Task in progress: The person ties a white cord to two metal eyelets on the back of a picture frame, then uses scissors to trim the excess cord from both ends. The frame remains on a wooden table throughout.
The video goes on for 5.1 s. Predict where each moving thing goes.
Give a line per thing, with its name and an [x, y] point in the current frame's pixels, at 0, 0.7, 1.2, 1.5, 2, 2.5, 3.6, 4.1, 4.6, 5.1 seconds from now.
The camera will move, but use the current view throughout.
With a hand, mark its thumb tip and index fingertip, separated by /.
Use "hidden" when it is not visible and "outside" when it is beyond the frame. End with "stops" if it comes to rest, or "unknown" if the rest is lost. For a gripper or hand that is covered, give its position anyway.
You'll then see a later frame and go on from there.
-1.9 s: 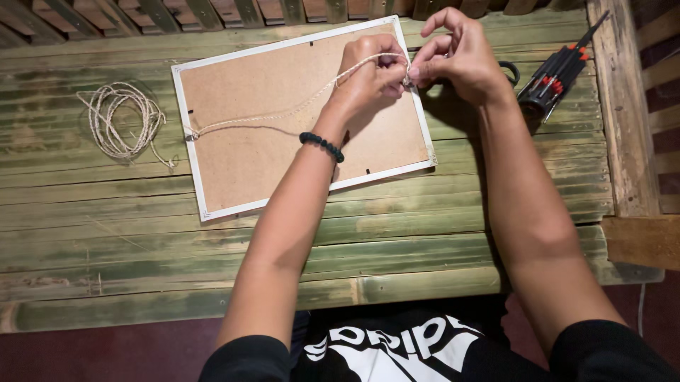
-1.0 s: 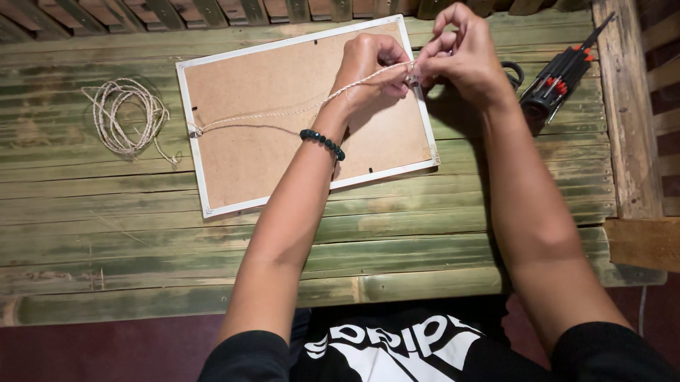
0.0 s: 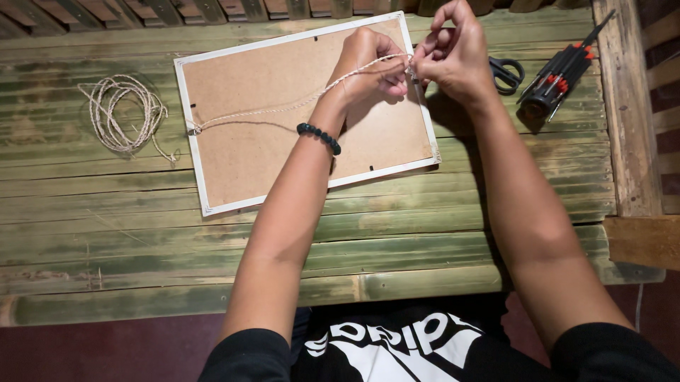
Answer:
length of white cord: [317, 97] [317, 97] [317, 78] [317, 66] [315, 54] [320, 60] [326, 74] [325, 65] [325, 70] [325, 70]
left hand: [409, 58]/[402, 68] [408, 61]/[408, 64] [411, 44]/[411, 49] [405, 34]/[409, 49] [394, 27]/[396, 37] [420, 62]/[412, 59] [414, 56]/[414, 60] [412, 51]/[408, 58] [412, 57]/[409, 64] [426, 51]/[413, 58]
right hand: [416, 61]/[436, 26] [429, 53]/[435, 29] [417, 57]/[414, 53] [428, 55]/[427, 53] [431, 61]/[423, 58] [417, 50]/[416, 49] [427, 49]/[425, 50] [420, 51]/[419, 46] [422, 47]/[418, 46] [424, 43]/[424, 44]

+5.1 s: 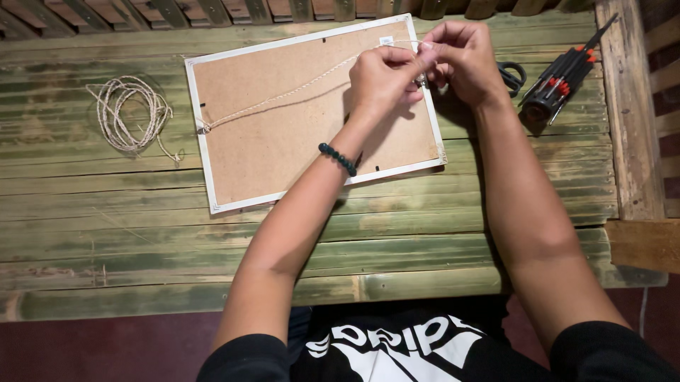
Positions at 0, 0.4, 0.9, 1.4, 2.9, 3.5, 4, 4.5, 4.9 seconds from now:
length of white cord: [328, 71] [329, 78] [315, 81] [319, 87] [318, 75] [317, 74] [316, 72] [317, 62] [316, 62]
left hand: [429, 53]/[416, 61] [408, 68]/[405, 82] [395, 87]/[385, 94] [413, 74]/[404, 79] [415, 60]/[408, 58] [412, 54]/[409, 58] [409, 65]/[403, 67] [412, 65]/[406, 48] [417, 67]/[407, 45]
right hand: [427, 45]/[427, 46] [417, 48]/[421, 49] [425, 38]/[418, 42] [403, 65]/[402, 51] [419, 58]/[425, 50] [418, 63]/[418, 58] [423, 58]/[424, 56] [427, 59]/[426, 56] [423, 66]/[426, 63]

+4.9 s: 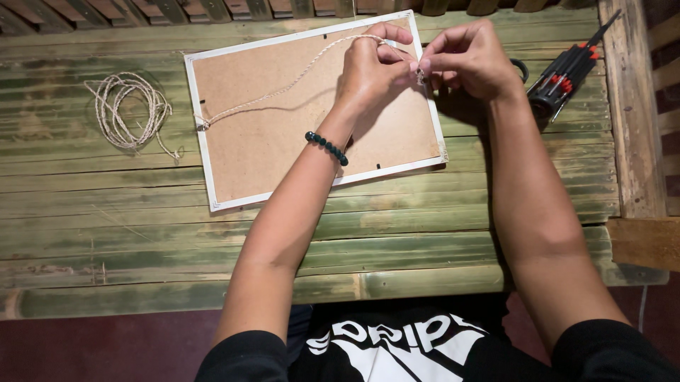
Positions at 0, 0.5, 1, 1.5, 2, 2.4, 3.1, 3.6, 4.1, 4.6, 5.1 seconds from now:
length of white cord: [316, 59] [316, 63] [318, 66] [317, 66] [319, 91] [319, 91] [319, 88] [320, 98] [325, 90] [322, 96] [322, 87]
left hand: [417, 65]/[407, 42] [410, 63]/[404, 42] [419, 72]/[412, 60] [424, 68]/[415, 68] [419, 74]/[414, 65] [416, 78]/[414, 63] [424, 78]/[429, 62] [427, 77]/[423, 63] [423, 69]/[423, 67] [418, 66]/[411, 70] [423, 58]/[417, 61]
right hand: [424, 64]/[427, 61] [419, 62]/[423, 66] [421, 70]/[424, 67] [421, 69]/[424, 69] [420, 72]/[424, 68] [424, 70]/[427, 71] [431, 69]/[428, 70] [431, 68]/[430, 70] [434, 68]/[433, 67] [422, 60]/[434, 72] [429, 67]/[432, 75]

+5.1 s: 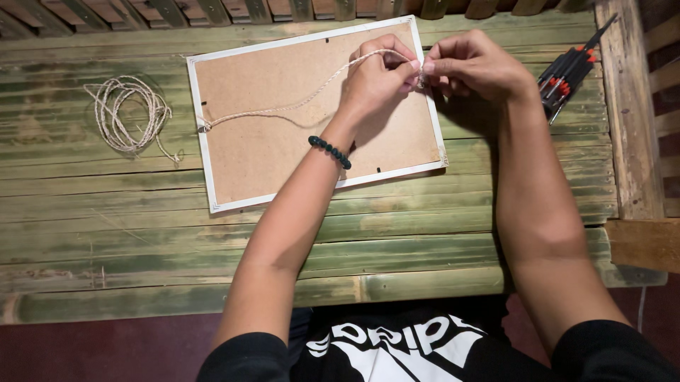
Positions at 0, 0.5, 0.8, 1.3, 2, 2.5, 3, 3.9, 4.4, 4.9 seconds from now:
white-edged picture frame: [316, 114] [316, 114] [316, 114] [316, 114] [316, 114] [316, 114] [316, 114] [315, 114] [336, 129] [340, 129]
length of white cord: [321, 88] [323, 84] [321, 81] [324, 78] [317, 73] [316, 70] [316, 59] [316, 62] [347, 66] [354, 36]
left hand: [420, 59]/[415, 62] [421, 60]/[418, 73] [417, 58]/[414, 71] [420, 49]/[412, 59] [403, 42]/[399, 55] [403, 33]/[404, 48] [404, 32]/[404, 45] [305, 78]/[284, 1] [355, 92]/[362, 58] [372, 44]/[363, 31]
right hand: [427, 68]/[430, 76] [426, 66]/[428, 68] [423, 68]/[424, 67] [417, 70]/[419, 63] [430, 76]/[422, 67] [418, 74]/[423, 72] [430, 59]/[422, 62] [441, 24]/[433, 26] [446, 34]/[442, 24] [406, 84]/[414, 51]

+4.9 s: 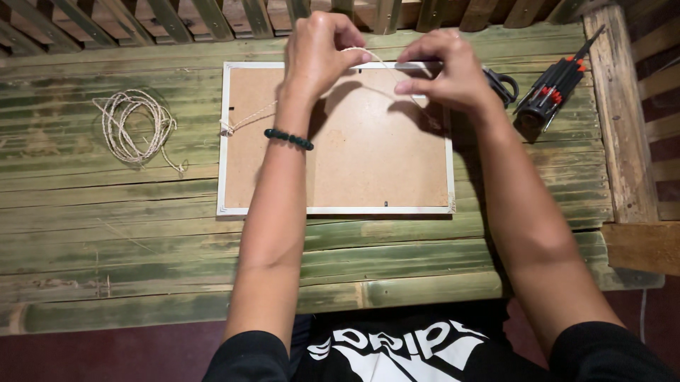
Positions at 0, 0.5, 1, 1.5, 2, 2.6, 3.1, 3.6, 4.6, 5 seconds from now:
white-edged picture frame: [337, 138] [337, 138] [337, 138] [337, 138] [349, 137] stops
length of white cord: [348, 49] [320, 51] [310, 62] [299, 69] [323, 66] [366, 60] [364, 52] [352, 76] [338, 45] [339, 51]
black-handled scissors: [496, 83] [496, 83] [496, 83] [496, 83] [496, 83] [496, 83] [496, 83] [496, 83] [482, 76] [491, 55]
left hand: [366, 56]/[357, 44] [315, 68]/[313, 44] [287, 74]/[277, 45] [261, 85]/[249, 50] [281, 85]/[274, 63] [373, 61]/[362, 60] [376, 31]/[369, 32] [308, 7]/[307, 15] [328, 43]/[330, 41] [333, 53]/[331, 43]
right hand: [399, 93]/[406, 62] [461, 29]/[459, 32] [480, 22]/[476, 12] [450, 61]/[458, 55] [445, 46]/[456, 35] [406, 84]/[410, 74] [405, 76]/[410, 72] [409, 74]/[412, 69] [497, 96]/[504, 70] [516, 74]/[506, 51]

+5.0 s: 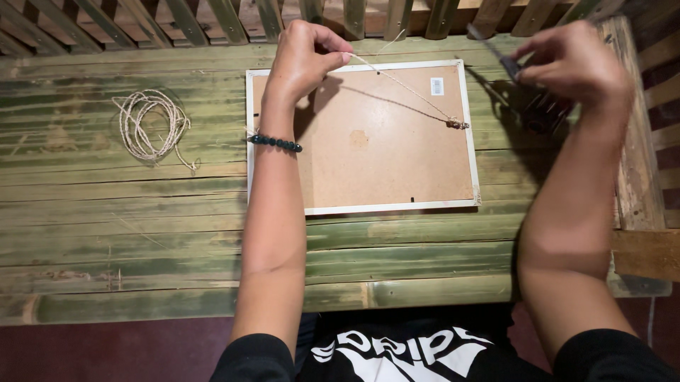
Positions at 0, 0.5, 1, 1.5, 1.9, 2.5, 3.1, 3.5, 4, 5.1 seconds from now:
length of white cord: [353, 54] [358, 50] [359, 51] [360, 50] [360, 53] [360, 50] [359, 50] [360, 51] [365, 54] [370, 60]
black-handled scissors: [504, 60] [473, 58] [417, 74] [409, 75] [422, 66] [444, 64] [428, 60] [407, 67] [419, 64] [413, 72]
left hand: [346, 56]/[344, 47] [353, 53]/[353, 50] [353, 50]/[352, 51] [354, 49]/[353, 52] [354, 53]/[353, 52] [354, 51]/[353, 52] [353, 50]/[353, 51] [353, 50]/[353, 52] [361, 55]/[356, 55] [366, 61]/[362, 59]
right hand: [528, 80]/[518, 57] [488, 73]/[479, 48] [447, 94]/[434, 65] [436, 92]/[424, 67] [442, 84]/[435, 58] [446, 76]/[446, 46] [443, 73]/[437, 55] [427, 90]/[426, 62] [444, 94]/[439, 60] [450, 90]/[435, 63]

